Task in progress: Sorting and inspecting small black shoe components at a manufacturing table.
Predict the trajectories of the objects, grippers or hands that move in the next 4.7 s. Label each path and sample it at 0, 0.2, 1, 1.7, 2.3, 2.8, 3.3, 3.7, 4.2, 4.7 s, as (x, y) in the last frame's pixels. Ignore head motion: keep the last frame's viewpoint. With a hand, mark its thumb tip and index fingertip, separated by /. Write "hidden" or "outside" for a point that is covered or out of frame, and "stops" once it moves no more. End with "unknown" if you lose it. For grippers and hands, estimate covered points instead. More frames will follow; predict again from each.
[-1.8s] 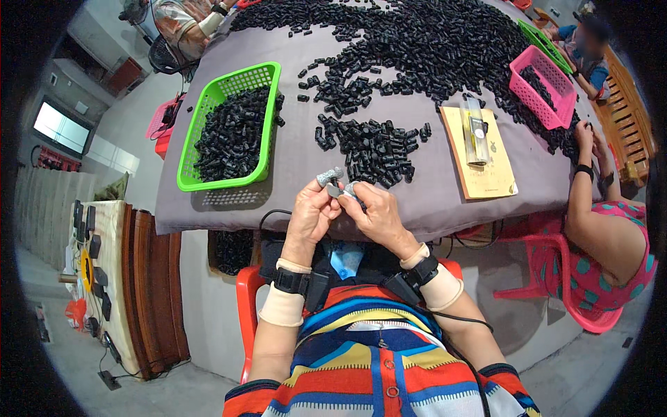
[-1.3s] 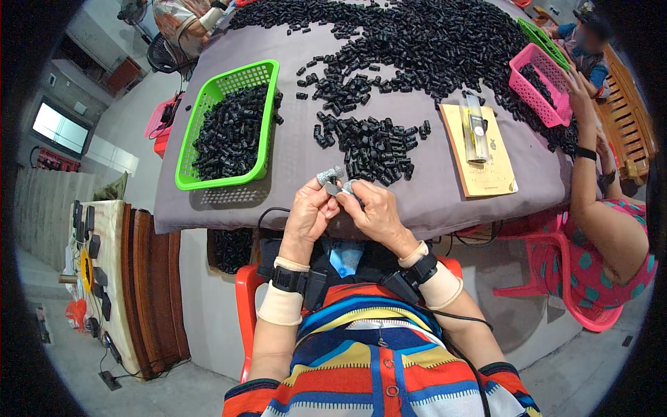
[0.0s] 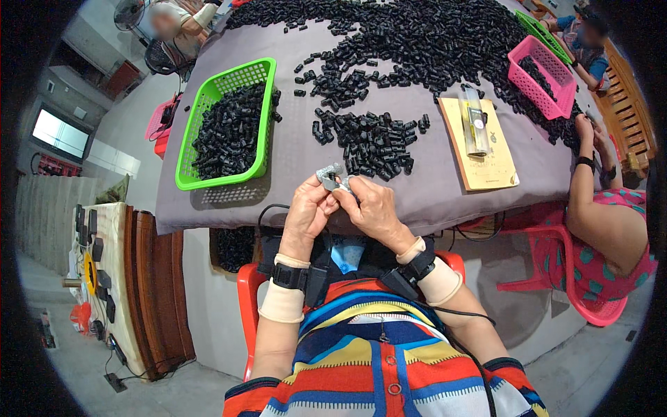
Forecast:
small trimming knife: (336, 186) (336, 185) (335, 186) (335, 187) (348, 177) (356, 173) (367, 170) (365, 170) (358, 174) (355, 175)
small black shoe component: hidden hidden hidden hidden hidden hidden hidden (349, 169) (336, 176) (332, 175)
left hand: (329, 181)/(335, 170) (329, 181)/(335, 170) (330, 180)/(336, 171) (328, 181)/(335, 171) (330, 182)/(333, 168) (236, 130)/(230, 119) (358, 180)/(354, 174) (354, 180)/(346, 165) (334, 173)/(338, 162) (328, 173)/(335, 165)

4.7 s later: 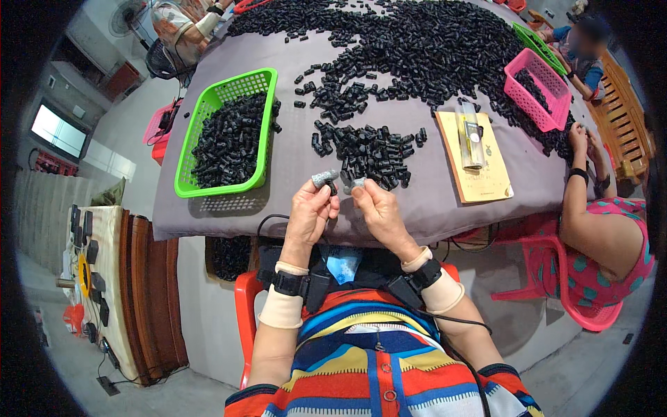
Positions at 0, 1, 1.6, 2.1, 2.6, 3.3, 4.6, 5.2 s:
small trimming knife: (352, 188) (339, 195) (355, 188) (357, 187) (348, 192) (337, 197) stops
right hand: (355, 191)/(361, 201) (342, 199)/(352, 201) (347, 194)/(360, 195) (349, 192)/(362, 193) (343, 199)/(356, 198) stops

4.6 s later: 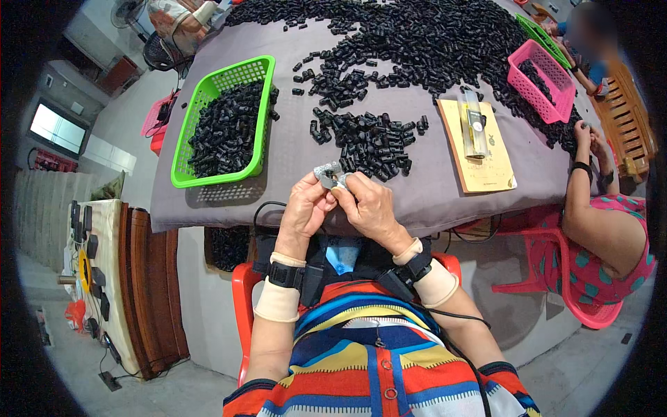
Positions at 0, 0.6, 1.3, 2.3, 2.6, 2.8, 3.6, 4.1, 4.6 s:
small trimming knife: (332, 185) (333, 184) (352, 180) (354, 175) (355, 176) (356, 174) (367, 171) (358, 170) (337, 185)
small black shoe component: (329, 174) (330, 175) (314, 166) hidden hidden hidden hidden hidden hidden
small black shoe component: hidden hidden hidden (319, 131) (325, 152) (339, 172) (350, 181) (342, 177) (331, 175)
left hand: (327, 178)/(334, 168) (326, 179)/(333, 167) (313, 167)/(317, 155) (325, 138)/(315, 128) (333, 159)/(332, 151) (340, 171)/(341, 165) (345, 182)/(349, 177) (335, 178)/(339, 169) (326, 177)/(332, 166)
right hand: (338, 189)/(348, 191) (339, 188)/(349, 190) (354, 181)/(362, 189) (356, 177)/(362, 185) (357, 177)/(363, 185) (360, 173)/(365, 184) (356, 175)/(364, 177) (354, 175)/(362, 177) (342, 190)/(353, 192)

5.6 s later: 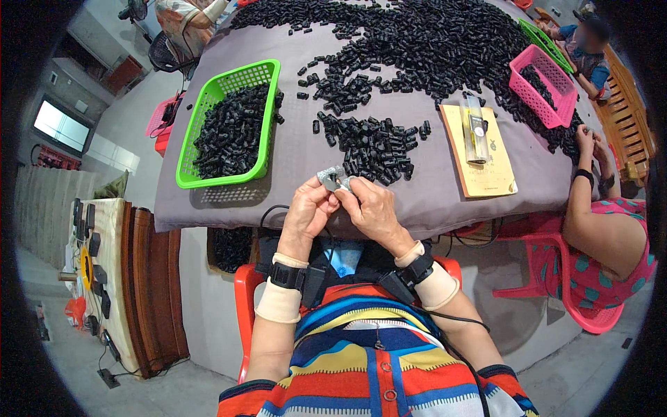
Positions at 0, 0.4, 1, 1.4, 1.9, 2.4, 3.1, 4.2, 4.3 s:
small trimming knife: (336, 186) (337, 184) (337, 188) (339, 183) (356, 176) (357, 177) (365, 170) (364, 176) (364, 176)
small black shoe component: hidden hidden hidden hidden hidden (329, 131) (349, 173) stops
left hand: (330, 182)/(336, 171) (332, 183)/(337, 172) (329, 182)/(336, 172) (332, 180)/(338, 173) (238, 120)/(233, 113) (332, 136)/(321, 131) (348, 177)/(350, 167) (345, 183)/(348, 172) (345, 183)/(347, 172)
right hand: (341, 191)/(350, 193) (339, 191)/(350, 192) (340, 193)/(351, 195) (341, 188)/(352, 191) (358, 177)/(362, 186) (360, 177)/(362, 186) (376, 167)/(374, 186) (354, 181)/(367, 184) (354, 181)/(367, 183)

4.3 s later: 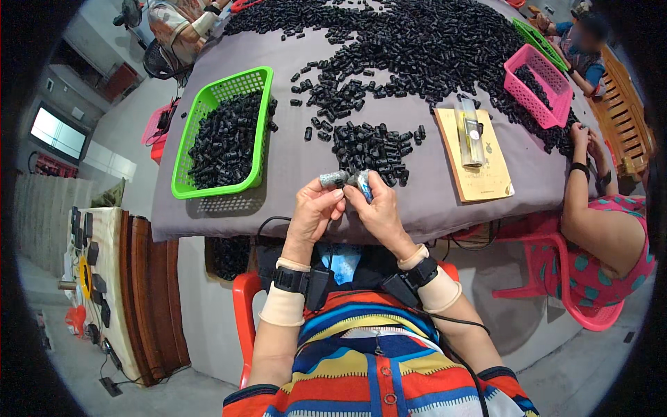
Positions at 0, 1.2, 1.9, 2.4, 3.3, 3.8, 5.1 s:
small trimming knife: (360, 183) (338, 194) (336, 192) (337, 189) (336, 189) (360, 182) (357, 180)
left hand: (340, 191)/(343, 179) (327, 185)/(333, 172) (329, 186)/(336, 176) (330, 186)/(337, 178) (329, 185)/(336, 175) (250, 137)/(246, 125) (340, 183)/(341, 177)
right hand: (349, 188)/(362, 190) (343, 198)/(353, 201) (340, 197)/(350, 200) (338, 195)/(350, 200) (341, 194)/(349, 198) (363, 179)/(366, 194) (362, 178)/(362, 193)

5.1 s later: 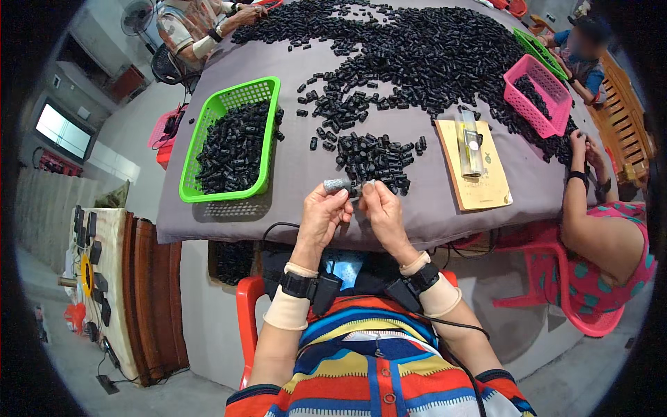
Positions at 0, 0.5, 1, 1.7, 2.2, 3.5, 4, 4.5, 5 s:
small trimming knife: (361, 189) (367, 187) (360, 189) (348, 197) (342, 202) (345, 197) (355, 192) (341, 201) (358, 192)
small black shoe component: (351, 193) (358, 195) (345, 191) (340, 192) (335, 191) (333, 190) (340, 195) (335, 191) (296, 164)
left hand: (344, 192)/(345, 186) (354, 197)/(357, 191) (343, 194)/(348, 185) (335, 194)/(341, 183) (331, 195)/(337, 182) (330, 194)/(336, 181) (334, 194)/(339, 185) (332, 195)/(336, 181) (298, 170)/(296, 157)
right hand: (365, 187)/(365, 201) (373, 183)/(368, 198) (367, 187)/(365, 198) (350, 201)/(357, 203) (347, 207)/(357, 209) (347, 202)/(357, 205) (356, 196)/(363, 203) (345, 206)/(355, 207) (358, 198)/(364, 203)

